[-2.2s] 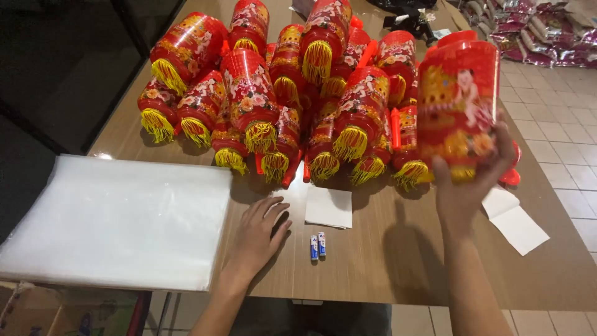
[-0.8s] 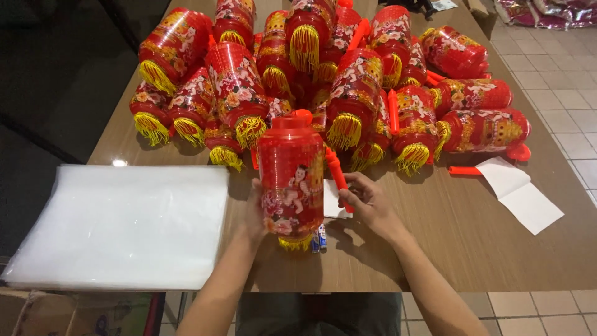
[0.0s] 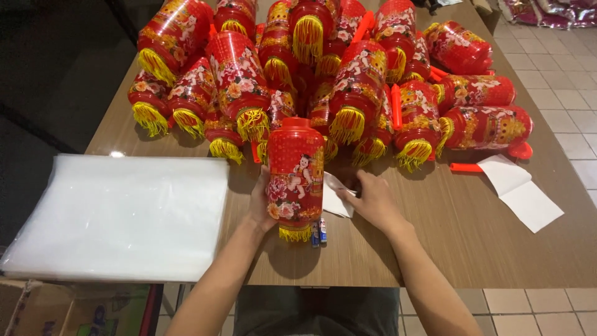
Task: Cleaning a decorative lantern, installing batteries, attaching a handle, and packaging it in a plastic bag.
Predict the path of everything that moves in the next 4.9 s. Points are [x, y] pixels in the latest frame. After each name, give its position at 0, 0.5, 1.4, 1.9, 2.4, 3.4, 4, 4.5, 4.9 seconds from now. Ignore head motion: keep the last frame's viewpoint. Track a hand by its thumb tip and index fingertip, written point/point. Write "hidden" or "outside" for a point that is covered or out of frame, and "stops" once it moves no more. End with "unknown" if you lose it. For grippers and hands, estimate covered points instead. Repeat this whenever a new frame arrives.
red lantern with yellow tassel: [296, 177] [298, 174] [296, 169] [308, 181] [305, 184] [296, 176] [303, 178] [307, 187] [299, 176]
folded white tissue: [337, 195] [361, 152] [298, 178] [327, 157] [322, 156] [310, 170] [322, 152] [327, 153] [295, 196]
left hand: [264, 160]/[298, 158] [267, 159]/[300, 155] [271, 160]/[294, 153] [288, 169]/[307, 154] [283, 163]/[312, 164] [266, 156]/[297, 155] [278, 156]/[310, 160] [284, 161]/[314, 166] [272, 161]/[300, 165]
right hand: [339, 196]/[353, 188] [370, 165]/[379, 166] [310, 269]/[289, 199] [330, 230]/[321, 169] [335, 233]/[315, 174] [329, 258]/[304, 187] [332, 230]/[319, 169] [338, 233]/[327, 162] [308, 271]/[285, 210]

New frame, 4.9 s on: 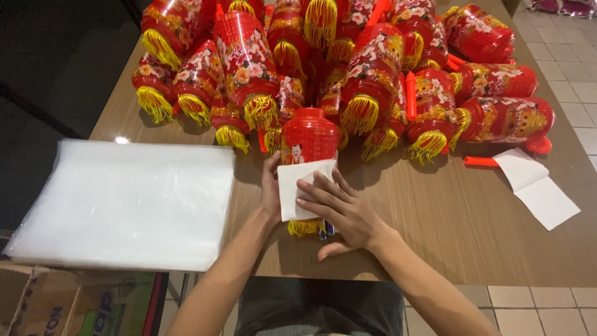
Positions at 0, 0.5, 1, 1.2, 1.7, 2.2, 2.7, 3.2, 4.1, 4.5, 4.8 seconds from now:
red lantern with yellow tassel: [309, 168] [322, 187] [318, 180] [317, 168] [311, 168] [320, 186] [311, 171] [317, 176] [312, 183] [317, 189] [321, 195]
folded white tissue: [304, 189] [344, 155] [350, 143] [343, 143] [308, 193] [345, 157] [340, 142] [320, 171] [321, 176] [345, 128] [333, 139]
left hand: [281, 152]/[310, 156] [311, 169]/[330, 166] [285, 159]/[318, 158] [283, 151]/[311, 146] [279, 150]/[318, 156] [302, 153]/[329, 164] [276, 150]/[312, 151] [291, 149]/[319, 153] [281, 154]/[317, 160] [291, 163]/[321, 165] [298, 169]/[328, 176]
right hand: [317, 265]/[294, 203] [350, 219]/[345, 156] [356, 211]/[357, 143] [347, 220]/[344, 148] [327, 256]/[302, 209] [348, 222]/[346, 160] [347, 219]/[341, 149] [338, 247]/[318, 182] [341, 253]/[316, 191] [368, 206]/[355, 131] [387, 185]/[338, 135]

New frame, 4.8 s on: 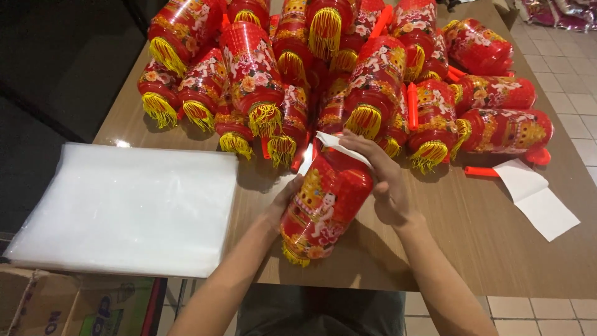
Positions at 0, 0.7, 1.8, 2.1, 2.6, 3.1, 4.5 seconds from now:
red lantern with yellow tassel: [324, 203] [310, 177] [314, 185] [316, 181] [311, 183] [318, 191] [313, 184]
folded white tissue: [338, 147] [315, 212] [334, 165] [315, 199] [337, 176] [343, 164] [329, 199]
left hand: [301, 176]/[331, 183] [282, 152]/[320, 156] [292, 155]/[321, 167] [285, 156]/[314, 157] [285, 151]/[317, 151] [294, 158]/[326, 164] [280, 161]/[326, 166]
right hand: [391, 194]/[343, 144] [319, 256]/[310, 218] [336, 261]/[331, 171] [323, 286]/[298, 216] [333, 269]/[327, 181] [344, 251]/[336, 169] [326, 282]/[322, 214]

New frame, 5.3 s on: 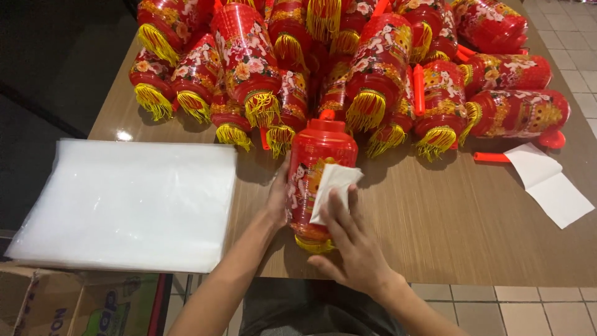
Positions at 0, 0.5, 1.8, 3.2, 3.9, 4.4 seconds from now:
red lantern with yellow tassel: [321, 181] [316, 186] [317, 184] [321, 192] [311, 175] [318, 174]
folded white tissue: [334, 191] [338, 168] [338, 167] [353, 145] [341, 222] [381, 221]
left hand: [288, 157]/[323, 164] [284, 163]/[325, 156] [277, 159]/[321, 155] [294, 141]/[324, 164] [263, 159]/[328, 152] [270, 169]/[320, 153]
right hand: [308, 260]/[323, 207] [321, 258]/[334, 182] [325, 243]/[339, 173] [370, 188]/[360, 146] [329, 288]/[341, 230] [394, 218]/[392, 208]

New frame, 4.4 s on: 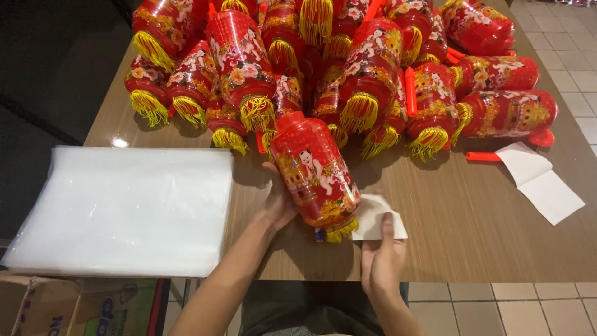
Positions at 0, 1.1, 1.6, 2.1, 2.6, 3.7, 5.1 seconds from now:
red lantern with yellow tassel: [314, 174] [322, 173] [325, 200] [323, 202] [323, 197] [308, 207] [313, 213]
folded white tissue: [377, 219] [371, 198] [337, 161] [342, 177] [340, 159] [361, 176] [359, 150]
red plastic lantern handle: hidden hidden [300, 144] hidden hidden [321, 139] hidden
left hand: [266, 169]/[316, 153] [294, 163]/[316, 163] [292, 159]/[315, 159] [272, 183]/[291, 182] [269, 182]/[288, 179] [270, 190]/[290, 187] [266, 191]/[286, 188]
right hand: [389, 216]/[388, 207] [353, 232]/[384, 186] [331, 218]/[335, 147] [326, 211]/[336, 152] [290, 243]/[300, 163] [376, 168]/[372, 159] [350, 160]/[360, 149]

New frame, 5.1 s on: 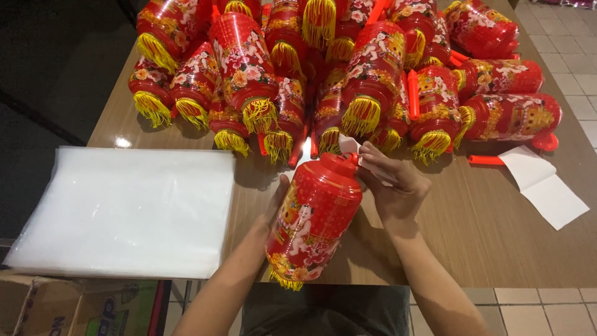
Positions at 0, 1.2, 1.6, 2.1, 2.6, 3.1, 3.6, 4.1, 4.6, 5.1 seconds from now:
red lantern with yellow tassel: [313, 217] [289, 208] [283, 198] [280, 199] [273, 196] [288, 203] [293, 204] [285, 199] [280, 196] [285, 196]
folded white tissue: [359, 157] [347, 188] [342, 188] [343, 178] [347, 184] [352, 188] [349, 191] [341, 192] stops
red plastic lantern handle: hidden [340, 179] [330, 171] [347, 184] [349, 180] [353, 175] [357, 201] [345, 194] [338, 176] [338, 180]
right hand: [351, 167]/[361, 156] [392, 166]/[362, 157] [335, 182]/[341, 151] [335, 169]/[342, 147] [337, 173]/[346, 144] [346, 171]/[341, 164] [346, 162]/[340, 150] [331, 176]/[331, 160] [335, 175]/[324, 171] [322, 192]/[325, 171]

